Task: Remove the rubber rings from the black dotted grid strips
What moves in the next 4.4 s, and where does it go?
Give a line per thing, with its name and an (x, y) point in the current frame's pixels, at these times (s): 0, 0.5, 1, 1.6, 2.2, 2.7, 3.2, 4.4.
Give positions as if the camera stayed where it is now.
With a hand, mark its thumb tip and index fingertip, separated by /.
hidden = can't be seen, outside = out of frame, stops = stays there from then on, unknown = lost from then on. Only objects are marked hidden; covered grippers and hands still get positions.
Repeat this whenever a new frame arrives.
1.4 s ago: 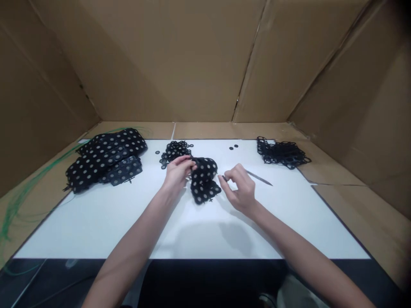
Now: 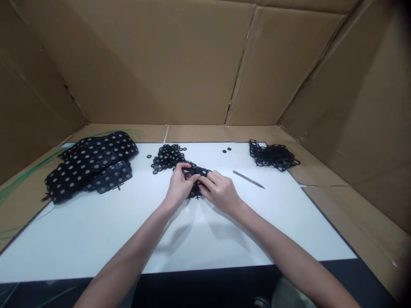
black dotted rubber grid strip: (196, 181) (198, 180) (196, 179) (199, 179) (202, 176) (194, 175) (192, 174) (188, 178)
handful of black rubber rings: hidden hidden hidden hidden hidden (226, 178) (211, 166) hidden
left hand: (199, 175)/(191, 167) (198, 175)/(191, 167) (187, 164)/(181, 162) (198, 170)/(193, 158) (204, 179)/(200, 163) (187, 164)/(180, 153) (189, 163)/(180, 154) (189, 163)/(184, 159)
right hand: (203, 183)/(200, 181) (203, 185)/(201, 188) (220, 175)/(228, 177) (200, 184)/(198, 177) (203, 182)/(204, 186) (220, 174)/(224, 183) (207, 169)/(201, 163) (192, 171)/(191, 171)

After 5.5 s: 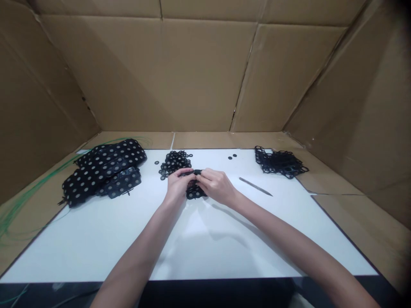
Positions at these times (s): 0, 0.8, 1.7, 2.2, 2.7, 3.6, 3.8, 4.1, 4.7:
black dotted rubber grid strip: (195, 186) (195, 180) (194, 184) (194, 180) (188, 176) (200, 183) (197, 181) (198, 183) (195, 181)
handful of black rubber rings: hidden (216, 168) hidden hidden (213, 178) hidden hidden hidden hidden
left hand: (198, 175)/(193, 170) (195, 172)/(187, 164) (198, 174)/(190, 168) (197, 174)/(189, 168) (186, 165)/(179, 165) (196, 171)/(193, 167) (198, 174)/(194, 168) (198, 176)/(196, 169) (194, 170)/(190, 165)
right hand: (200, 180)/(200, 183) (210, 170)/(209, 164) (200, 180)/(202, 182) (201, 180)/(200, 183) (209, 177)/(214, 183) (197, 179)/(195, 175) (199, 180)/(197, 179) (200, 180)/(199, 182) (200, 179)/(201, 182)

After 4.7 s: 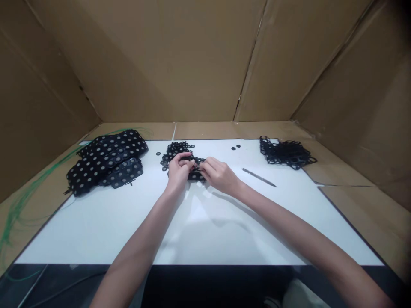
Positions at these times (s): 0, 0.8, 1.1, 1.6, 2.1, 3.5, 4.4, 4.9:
handful of black rubber rings: hidden (218, 159) (211, 164) (203, 167) hidden (212, 163) hidden hidden
left hand: (196, 161)/(191, 155) (187, 154)/(181, 154) (196, 160)/(184, 154) (198, 164)/(189, 157) (197, 167)/(190, 157) (190, 156)/(182, 155) (197, 164)/(186, 158) (199, 168)/(188, 158)
right hand: (202, 170)/(203, 172) (209, 161)/(212, 157) (201, 165)/(197, 164) (202, 168)/(198, 166) (200, 170)/(198, 171) (204, 164)/(207, 159) (199, 172)/(199, 169) (200, 173)/(199, 174)

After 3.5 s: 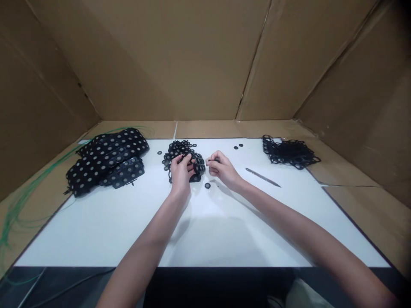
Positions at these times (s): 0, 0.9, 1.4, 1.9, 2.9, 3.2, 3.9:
handful of black rubber rings: (215, 163) hidden hidden (207, 173) hidden hidden hidden
left hand: (193, 156)/(185, 154) (200, 164)/(188, 157) (202, 167)/(191, 157) (183, 160)/(173, 156) (192, 161)/(183, 158) (196, 161)/(187, 159) (201, 164)/(191, 161)
right hand: (207, 163)/(210, 159) (202, 172)/(202, 169) (203, 173)/(202, 173) (204, 173)/(204, 174) (204, 173)/(205, 179) (208, 167)/(211, 170) (204, 172)/(202, 174)

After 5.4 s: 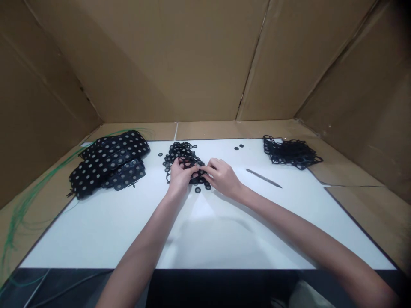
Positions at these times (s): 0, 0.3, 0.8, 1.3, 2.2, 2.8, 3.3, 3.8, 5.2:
black dotted rubber grid strip: (195, 173) (196, 171) (195, 170) (189, 165) (138, 167) (142, 163) (153, 167) (175, 177) (211, 186)
left hand: (200, 166)/(189, 161) (203, 171)/(191, 163) (195, 165)/(183, 159) (183, 157)/(176, 151) (111, 153)/(117, 150) (110, 152)/(116, 153) (136, 150)/(135, 155) (158, 164)/(159, 169) (199, 138)/(203, 124)
right hand: (204, 173)/(201, 170) (205, 175)/(204, 174) (207, 174)/(208, 180) (212, 172)/(205, 171) (199, 183)/(201, 187) (175, 143)/(178, 148) (171, 132)/(173, 143) (201, 146)/(182, 161) (222, 151)/(220, 143)

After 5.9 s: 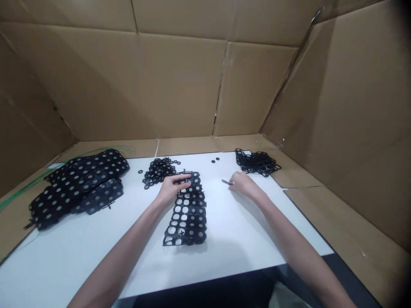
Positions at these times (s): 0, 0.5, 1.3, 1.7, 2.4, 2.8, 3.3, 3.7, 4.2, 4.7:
metal tweezers: (229, 183) (229, 181) (210, 177) (209, 177) (202, 178) (213, 174) (210, 177) (211, 177) (204, 180) (208, 182)
left hand: (191, 185)/(191, 176) (195, 189)/(194, 181) (197, 192)/(200, 181) (197, 193)/(200, 183) (197, 194)/(199, 184) (198, 191)/(196, 184) (199, 191)/(200, 181) (199, 194)/(203, 179) (200, 194)/(204, 180) (200, 192)/(202, 184)
right hand: (230, 186)/(230, 185) (231, 181)/(228, 181) (209, 180)/(211, 179) (208, 180)/(209, 179) (201, 180)/(202, 183) (215, 174)/(215, 175) (211, 179)/(211, 179) (211, 179)/(209, 180) (204, 184)/(203, 186) (208, 185)/(202, 183)

